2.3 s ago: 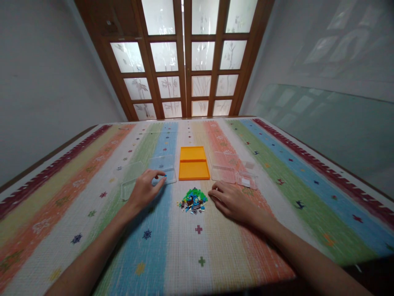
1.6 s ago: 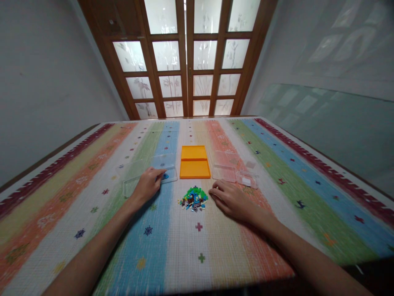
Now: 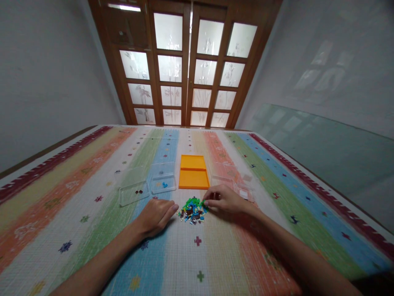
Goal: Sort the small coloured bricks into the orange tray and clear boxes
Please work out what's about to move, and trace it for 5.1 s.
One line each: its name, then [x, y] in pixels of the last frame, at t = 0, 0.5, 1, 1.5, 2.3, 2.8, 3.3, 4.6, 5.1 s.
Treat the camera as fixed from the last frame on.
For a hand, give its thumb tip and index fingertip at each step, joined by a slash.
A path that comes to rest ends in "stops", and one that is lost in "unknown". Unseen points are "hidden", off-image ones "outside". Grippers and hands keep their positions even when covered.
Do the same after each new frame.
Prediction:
long green brick: [203, 205] [198, 198] [200, 188] [195, 178] stops
small white brick: hidden hidden hidden hidden hidden hidden [182, 213] [224, 184] [221, 185]
left hand: [176, 207]/[170, 218] [176, 208]/[170, 218] [178, 209]/[171, 218] [178, 208]/[171, 218] [166, 200]/[164, 213] [165, 199]/[163, 213] [166, 200]/[163, 214] [171, 204]/[167, 217] [173, 205]/[167, 219]
right hand: [205, 204]/[203, 205] [201, 199]/[198, 202] [201, 191]/[199, 193] [199, 178]/[194, 181] [181, 211]/[179, 209] [183, 225]/[179, 216] [186, 217]/[186, 218] [225, 186]/[226, 187] [225, 184]/[222, 185]

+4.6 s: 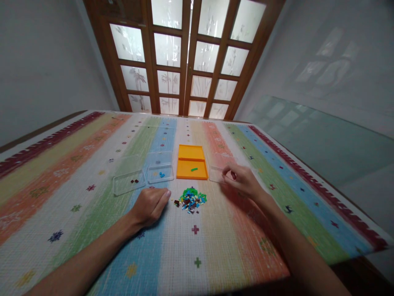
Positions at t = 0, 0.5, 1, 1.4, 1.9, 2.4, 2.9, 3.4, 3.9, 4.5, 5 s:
pile of small coloured bricks: [191, 200] [191, 200] [188, 201] [187, 205] [189, 202] [189, 202] [188, 204] stops
right hand: [224, 177]/[224, 178] [224, 175]/[220, 176] [194, 210]/[185, 190] [189, 229]/[179, 202] [196, 216]/[187, 190] [202, 202]/[192, 189] [193, 207]/[186, 196] [193, 205]/[186, 199] [190, 196]/[188, 197] [188, 197]/[186, 200] [187, 198]/[186, 201]

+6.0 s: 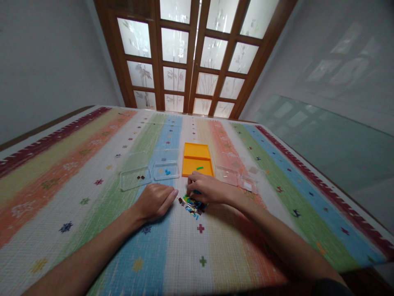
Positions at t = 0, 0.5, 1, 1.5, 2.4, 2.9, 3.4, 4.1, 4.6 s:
small yellow brick: hidden hidden hidden hidden [175, 195] [213, 174] [252, 177] [248, 184] [248, 184]
left hand: [176, 193]/[169, 204] [176, 193]/[169, 204] [176, 192]/[169, 203] [175, 192]/[169, 203] [173, 189]/[169, 198] [170, 186]/[165, 199] [173, 190]/[167, 201] [173, 190]/[167, 202] [175, 196]/[175, 198]
right hand: [192, 196]/[189, 198] [189, 195]/[187, 197] [185, 203]/[184, 202] [184, 199]/[183, 200] [176, 201]/[173, 199] [215, 179]/[212, 178] [253, 177]/[250, 179] [248, 174]/[244, 177] [208, 188]/[200, 188]

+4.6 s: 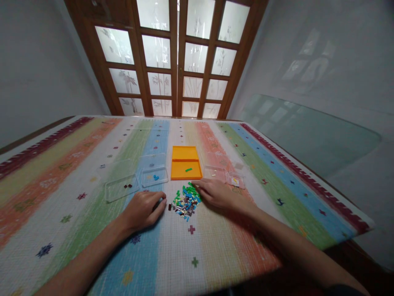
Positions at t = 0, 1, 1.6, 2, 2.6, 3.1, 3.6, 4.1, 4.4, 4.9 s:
small brown brick: [170, 207] [169, 205] [169, 204] [169, 203] [174, 209] [175, 208] [174, 201] [127, 181] [124, 185] [120, 187]
left hand: [164, 201]/[165, 203] [166, 210]/[170, 208] [168, 207]/[171, 207] [169, 206]/[170, 207] [170, 211]/[176, 213] [172, 210]/[177, 211] [171, 204]/[174, 202] [127, 181]/[125, 181] [122, 187]/[123, 187] [119, 188]/[116, 189]

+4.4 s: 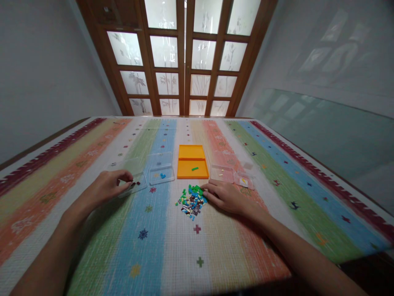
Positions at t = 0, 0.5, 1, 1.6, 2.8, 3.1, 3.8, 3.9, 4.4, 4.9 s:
left hand: [131, 184]/[132, 184] [128, 184]/[125, 185] [129, 185]/[128, 187] [131, 186]/[133, 185] [128, 184]/[132, 179] [129, 185]/[134, 179] [136, 185]/[143, 182] [136, 186]/[143, 184] [134, 179]/[139, 174] [132, 181]/[138, 176]

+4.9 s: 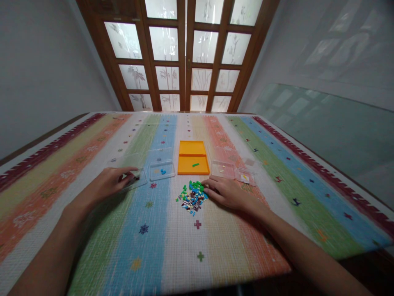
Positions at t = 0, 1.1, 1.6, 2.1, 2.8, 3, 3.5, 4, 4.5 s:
left hand: [133, 177]/[139, 172] [131, 175]/[139, 171] [167, 182]/[172, 181] [188, 189]/[192, 189] [188, 190]/[190, 192] [192, 190]/[196, 191] [191, 190]/[195, 193] stops

